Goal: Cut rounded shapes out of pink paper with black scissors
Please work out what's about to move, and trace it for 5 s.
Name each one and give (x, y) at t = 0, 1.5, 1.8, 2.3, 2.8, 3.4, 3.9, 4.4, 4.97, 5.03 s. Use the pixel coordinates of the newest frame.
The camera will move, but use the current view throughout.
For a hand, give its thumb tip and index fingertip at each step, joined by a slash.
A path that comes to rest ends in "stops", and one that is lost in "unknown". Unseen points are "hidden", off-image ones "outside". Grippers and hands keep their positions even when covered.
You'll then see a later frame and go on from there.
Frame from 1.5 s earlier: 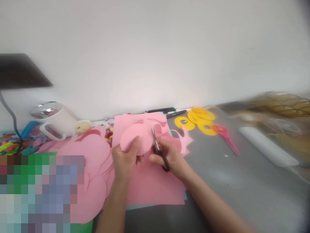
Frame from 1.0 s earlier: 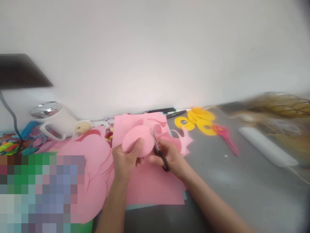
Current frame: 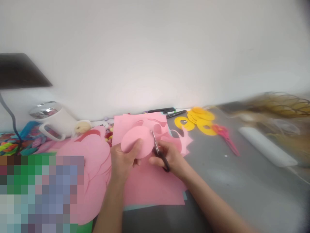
black scissors: (159, 153) (160, 153) (160, 153) (160, 154) (161, 155) (160, 154) (160, 151) (171, 143) (154, 186) (160, 170)
pink paper circle: (137, 142) (138, 144) (138, 144) (137, 145) (136, 146) (136, 146) (137, 145) (112, 137) (115, 143) (115, 143)
pink paper scraps: (170, 135) (170, 135) (170, 135) (170, 135) (170, 135) (170, 135) (170, 135) (157, 132) (160, 138) (163, 141)
left hand: (143, 142)/(137, 158) (142, 143)/(134, 160) (142, 143)/(134, 158) (141, 145)/(132, 160) (141, 145)/(130, 160) (141, 144)/(135, 154) (141, 144)/(131, 158) (118, 135)/(118, 135) (149, 145)/(147, 128) (148, 145)/(149, 134)
right hand: (147, 163)/(152, 154) (147, 165)/(151, 154) (147, 165)/(153, 155) (147, 167)/(153, 156) (148, 167)/(154, 157) (148, 169)/(152, 157) (150, 157)/(154, 153) (164, 138)/(168, 129) (143, 178)/(138, 179) (152, 164)/(148, 159)

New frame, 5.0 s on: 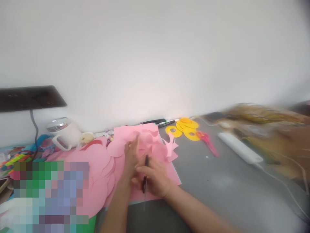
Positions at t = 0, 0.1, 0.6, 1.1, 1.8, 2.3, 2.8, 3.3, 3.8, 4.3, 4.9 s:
black scissors: (145, 177) (150, 166) (157, 148) (168, 145) (144, 152) (151, 150) (160, 149) (161, 146) (186, 167) (230, 203) (192, 191)
pink paper scraps: (153, 145) (155, 146) (154, 148) (160, 150) (145, 150) (137, 160) (153, 151) (160, 150) hidden hidden hidden
left hand: (144, 151)/(142, 136) (143, 151)/(144, 142) (151, 151)/(151, 143) (168, 164)/(164, 144) (145, 144)/(143, 146) (123, 139)/(125, 152) (154, 150)/(149, 135) (158, 162)/(140, 135) (169, 180)/(165, 159) (165, 217)/(170, 169) (168, 216)/(173, 180)
right hand: (138, 174)/(134, 172) (145, 163)/(141, 157) (150, 146)/(153, 141) (161, 140)/(162, 141) (147, 158)/(142, 145) (145, 150)/(146, 144) (154, 142)/(152, 144) (158, 137)/(158, 145) unknown

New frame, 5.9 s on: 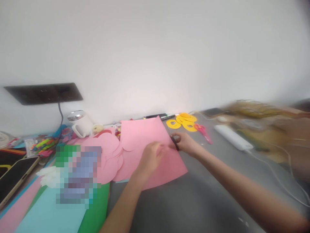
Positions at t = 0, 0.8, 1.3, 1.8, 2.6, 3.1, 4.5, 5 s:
black scissors: (175, 140) (207, 105) (194, 115) (171, 124) (164, 131) (155, 136) (147, 135) (148, 135)
pink paper sheet: (149, 148) (171, 93) (162, 112) (145, 138) (126, 122) (126, 123) (121, 128) (122, 128)
left hand: (165, 150)/(166, 148) (127, 146)/(131, 137) (168, 173)/(169, 155) (164, 159)/(154, 142) (137, 129)/(136, 129) (136, 123)/(136, 126) (137, 124)/(136, 129) unknown
right hand: (169, 147)/(170, 140) (192, 111)/(199, 105) (184, 118)/(187, 115) (165, 129)/(167, 124) (159, 127)/(158, 128) (147, 139)/(148, 136) (141, 140)/(140, 136) (141, 138)/(143, 135)

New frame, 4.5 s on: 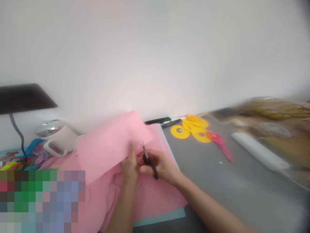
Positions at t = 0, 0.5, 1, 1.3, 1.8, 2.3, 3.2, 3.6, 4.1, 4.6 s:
black scissors: (149, 161) (150, 158) (149, 160) (148, 162) (150, 160) (153, 158) (155, 154) (158, 155) (158, 153) (158, 152)
pink paper sheet: (112, 146) (113, 146) (113, 147) (113, 148) (115, 150) (117, 152) (121, 149) stops
right hand: (139, 175)/(138, 160) (140, 165)/(143, 156) (138, 167)/(139, 159) (137, 170)/(139, 161) (138, 167)/(141, 161) (141, 164)/(147, 156) (144, 158)/(152, 157) (145, 158)/(157, 157) (146, 155)/(153, 154) (147, 154)/(153, 152)

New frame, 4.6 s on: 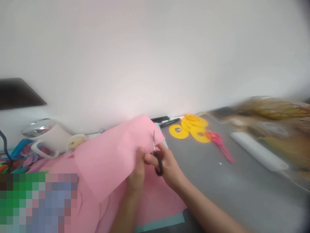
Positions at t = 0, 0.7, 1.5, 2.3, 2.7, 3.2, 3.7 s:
left hand: (142, 147)/(136, 142) (144, 147)/(144, 159) (144, 147)/(146, 154) (142, 148)/(141, 146) (142, 148)/(141, 146) (141, 147)/(143, 151) (142, 147)/(144, 156)

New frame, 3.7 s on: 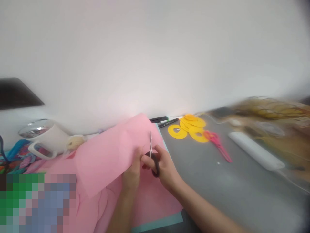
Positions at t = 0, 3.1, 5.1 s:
pink paper sheet: (113, 152) (113, 149) (114, 146)
left hand: (140, 147)/(142, 156) (139, 148)/(138, 147) (141, 149)/(139, 148)

